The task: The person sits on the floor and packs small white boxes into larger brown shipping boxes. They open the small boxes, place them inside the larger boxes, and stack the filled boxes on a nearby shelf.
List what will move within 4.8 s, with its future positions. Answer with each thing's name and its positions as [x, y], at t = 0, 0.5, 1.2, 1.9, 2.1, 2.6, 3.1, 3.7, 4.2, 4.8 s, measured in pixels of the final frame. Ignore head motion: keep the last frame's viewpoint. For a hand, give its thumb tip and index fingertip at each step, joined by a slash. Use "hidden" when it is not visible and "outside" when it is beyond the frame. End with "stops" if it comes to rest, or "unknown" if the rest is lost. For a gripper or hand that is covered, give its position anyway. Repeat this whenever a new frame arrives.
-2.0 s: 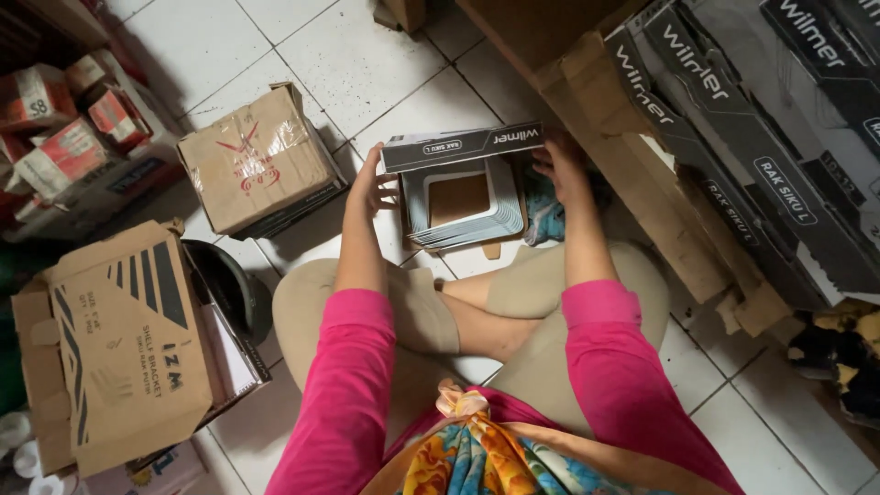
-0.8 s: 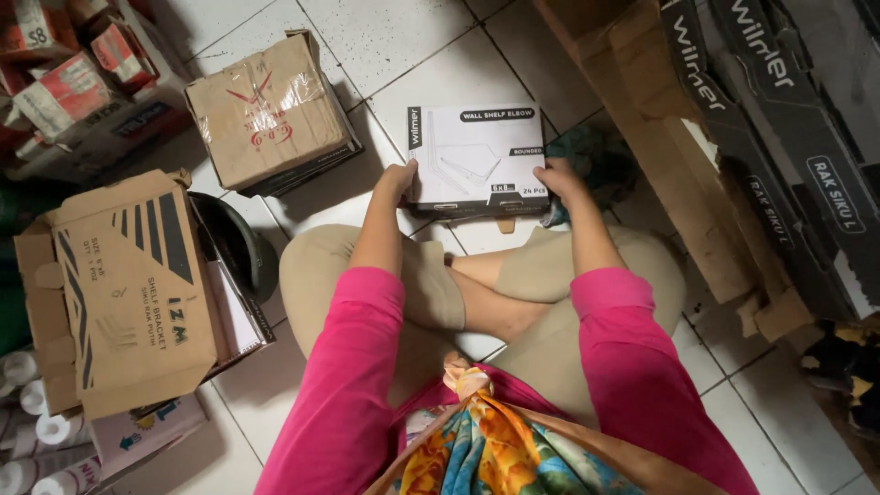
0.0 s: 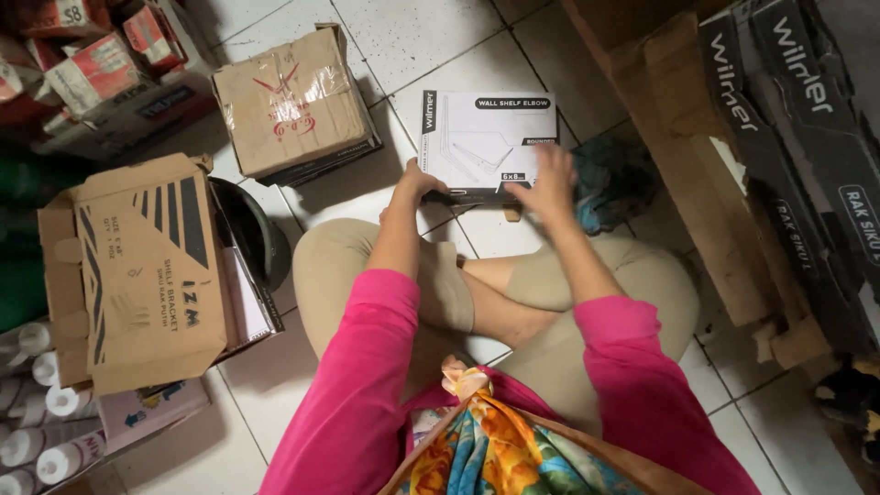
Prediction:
white Wilmer wall shelf elbow box (6x8): [488, 144] [486, 137] [484, 131] [480, 129] [481, 129] [484, 126] [481, 127] [483, 126] stops
left hand: [446, 191]/[413, 160] [464, 199]/[447, 192] [447, 197]/[437, 195] [441, 194]/[435, 184] [442, 193]/[436, 185] [447, 198]/[438, 188] [447, 183]/[441, 187] [449, 184]/[444, 184] [439, 170]/[440, 179] [449, 156]/[441, 170]
right hand: [508, 188]/[535, 146] [471, 209]/[471, 206] [468, 192]/[471, 199] [469, 190]/[468, 195] [472, 186]/[469, 192] [475, 183]/[474, 182] [468, 191]/[474, 191] [478, 169]/[456, 154] [485, 194]/[459, 163] [521, 186]/[526, 188]

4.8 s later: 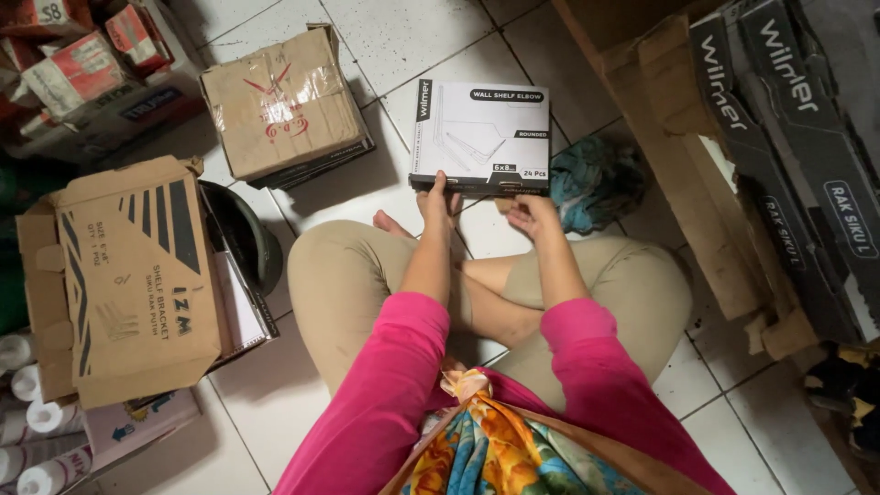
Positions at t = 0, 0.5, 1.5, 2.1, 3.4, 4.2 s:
white Wilmer wall shelf elbow box (6x8): [481, 136] [479, 135] [481, 135] [480, 138] [519, 155] outside
left hand: [443, 168]/[434, 181] [437, 169]/[427, 185] [442, 173]/[433, 184] [438, 169]/[416, 183] [430, 200]/[414, 200] outside
right hand: [514, 196]/[518, 198] [522, 191]/[519, 199] [531, 175]/[530, 184] [539, 159]/[541, 174] [604, 197]/[605, 194] outside

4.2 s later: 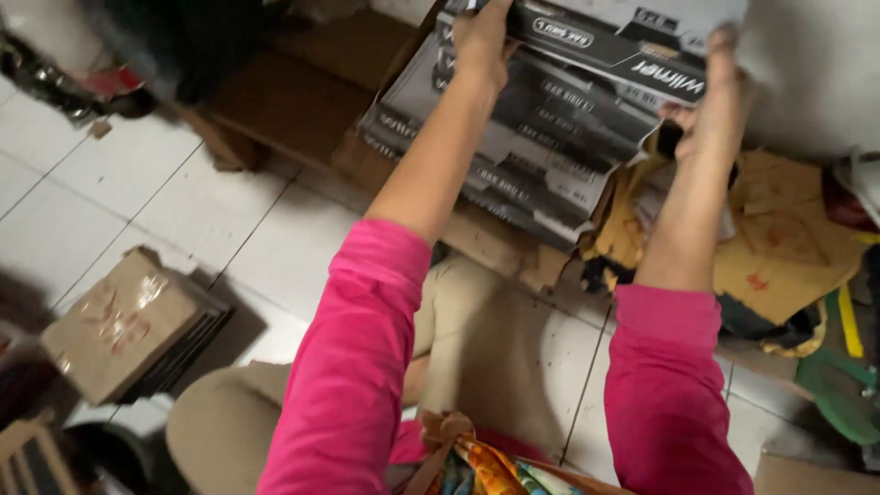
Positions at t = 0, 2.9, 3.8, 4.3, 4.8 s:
taped brown box with red print: [121, 325] [121, 325] [128, 330] [103, 337] [204, 291]
left hand: outside [235, 297]/[238, 300] [24, 369]/[58, 380] [25, 369]/[69, 373] [87, 302]/[143, 307]

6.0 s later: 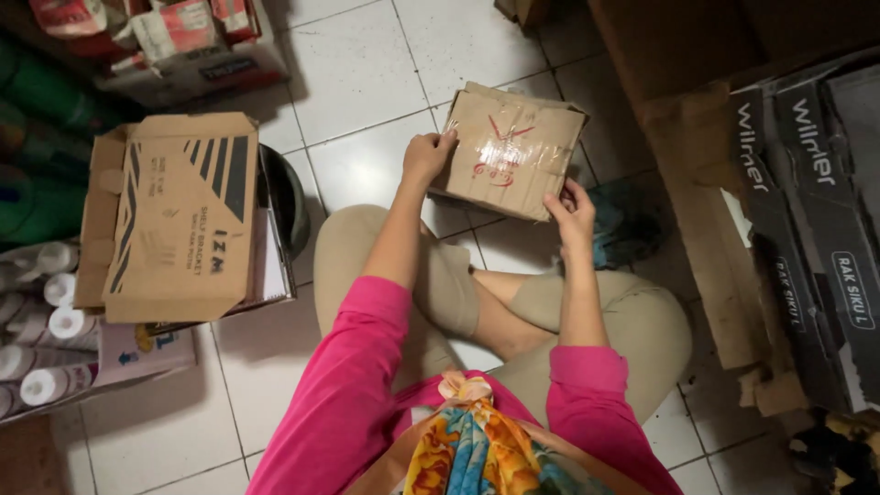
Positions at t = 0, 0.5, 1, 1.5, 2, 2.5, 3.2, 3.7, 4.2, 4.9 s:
taped brown box with red print: [509, 151] [515, 148] [537, 150] [541, 152] [540, 154] [537, 161] [506, 139] [359, 111] [374, 146] [360, 144]
small white Wilmer wall shelf elbow box: [491, 194] [491, 194] [491, 194] [491, 194] [491, 194] [491, 194] [491, 194] [491, 194] [496, 156] [494, 157]
left hand: [455, 130]/[444, 140] [471, 151]/[445, 133] [479, 170]/[470, 125] [485, 179]/[479, 124] [485, 175]/[479, 129] [492, 167]/[480, 132] [474, 135]/[450, 117] [352, 121]/[314, 123] [356, 156]/[338, 160] [325, 167]/[303, 145]
right hand: [544, 194]/[565, 179] [549, 203]/[580, 177] [568, 200]/[602, 174] [566, 201]/[606, 174] [568, 194]/[608, 168] [569, 185]/[608, 164] [547, 139]/[578, 135] [553, 170]/[578, 154] [540, 179]/[556, 172] [537, 175]/[554, 170]

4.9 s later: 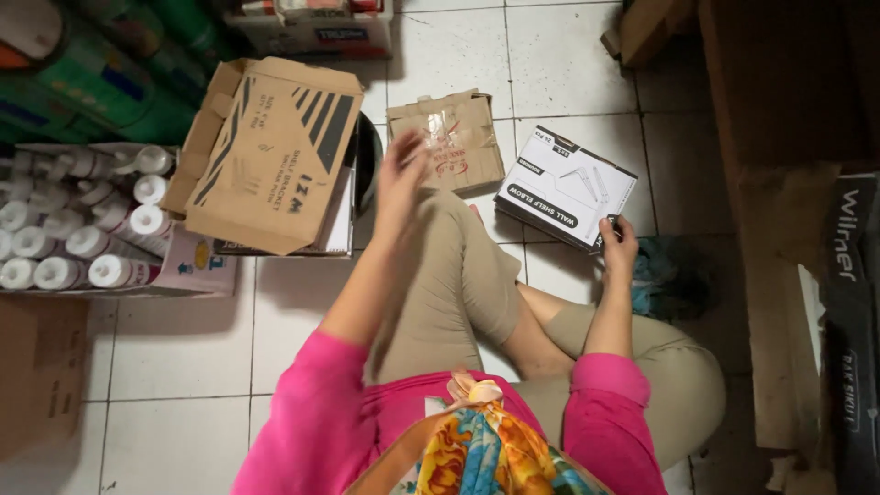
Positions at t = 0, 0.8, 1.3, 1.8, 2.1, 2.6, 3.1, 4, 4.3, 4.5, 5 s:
brown IZM shelf bracket box: [268, 154] [267, 155] [254, 149] [255, 139] [308, 83] [469, 87] [441, 101] [460, 103] stops
white Wilmer Rak Siku L box: [334, 220] [334, 220] [334, 220] [334, 220] [334, 220] [334, 220] [334, 220] [274, 170] [320, 125] [450, 137] [596, 197]
left hand: [426, 155]/[409, 129] [204, 202]/[166, 204] [188, 195]/[169, 197] [162, 196]/[169, 186] [206, 129]/[203, 115] [385, 104]/[386, 99] [314, 127]/[307, 107] [218, 222]/[206, 230] [236, 178]/[214, 163] [362, 135]/[350, 116] [555, 120]/[530, 113]
right hand: [603, 217]/[619, 217] [333, 161]/[352, 138] [319, 169]/[340, 134] [326, 168]/[348, 134] [375, 125]/[410, 101] [491, 122]/[530, 109] [424, 107]/[444, 87] [321, 158]/[337, 142] [393, 142]/[409, 122] [523, 164]/[524, 160] [624, 242]/[617, 245]

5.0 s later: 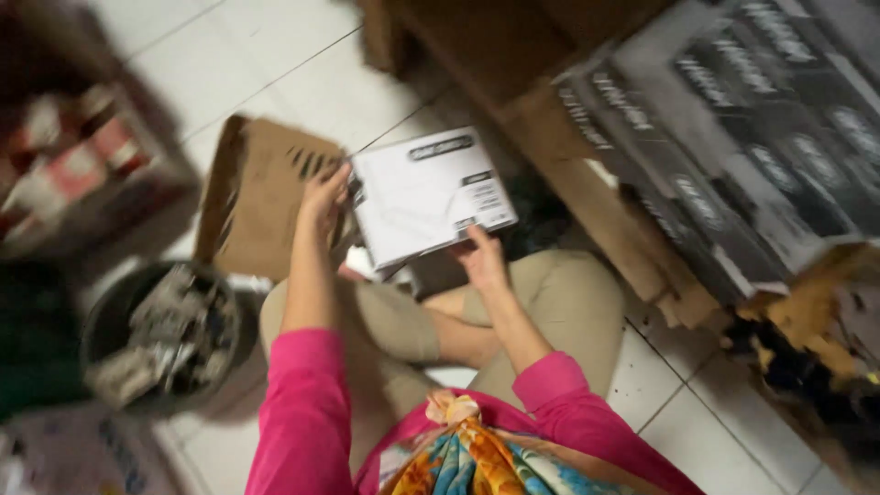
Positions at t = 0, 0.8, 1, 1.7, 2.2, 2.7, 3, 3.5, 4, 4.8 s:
white Wilmer Rak Siku L box: [430, 197] [424, 194] [419, 195] [415, 168] [420, 118] [438, 92] [442, 73] [440, 95] [450, 110] [519, 1]
left hand: [353, 163]/[336, 166] [368, 211]/[354, 216] [377, 215]/[354, 219] [356, 190]/[346, 186] [325, 180]/[333, 171] [396, 159]/[376, 169] [407, 140]/[374, 152] [387, 169]/[385, 166] [386, 184]/[381, 183] [434, 15]/[388, 27]
right hand: [468, 221]/[467, 224] [487, 205]/[493, 210] [484, 208]/[493, 210] [482, 213]/[488, 210] [472, 181]/[483, 175] [485, 156]/[498, 154] [485, 145]/[501, 145] outside outside [500, 209]/[502, 188]

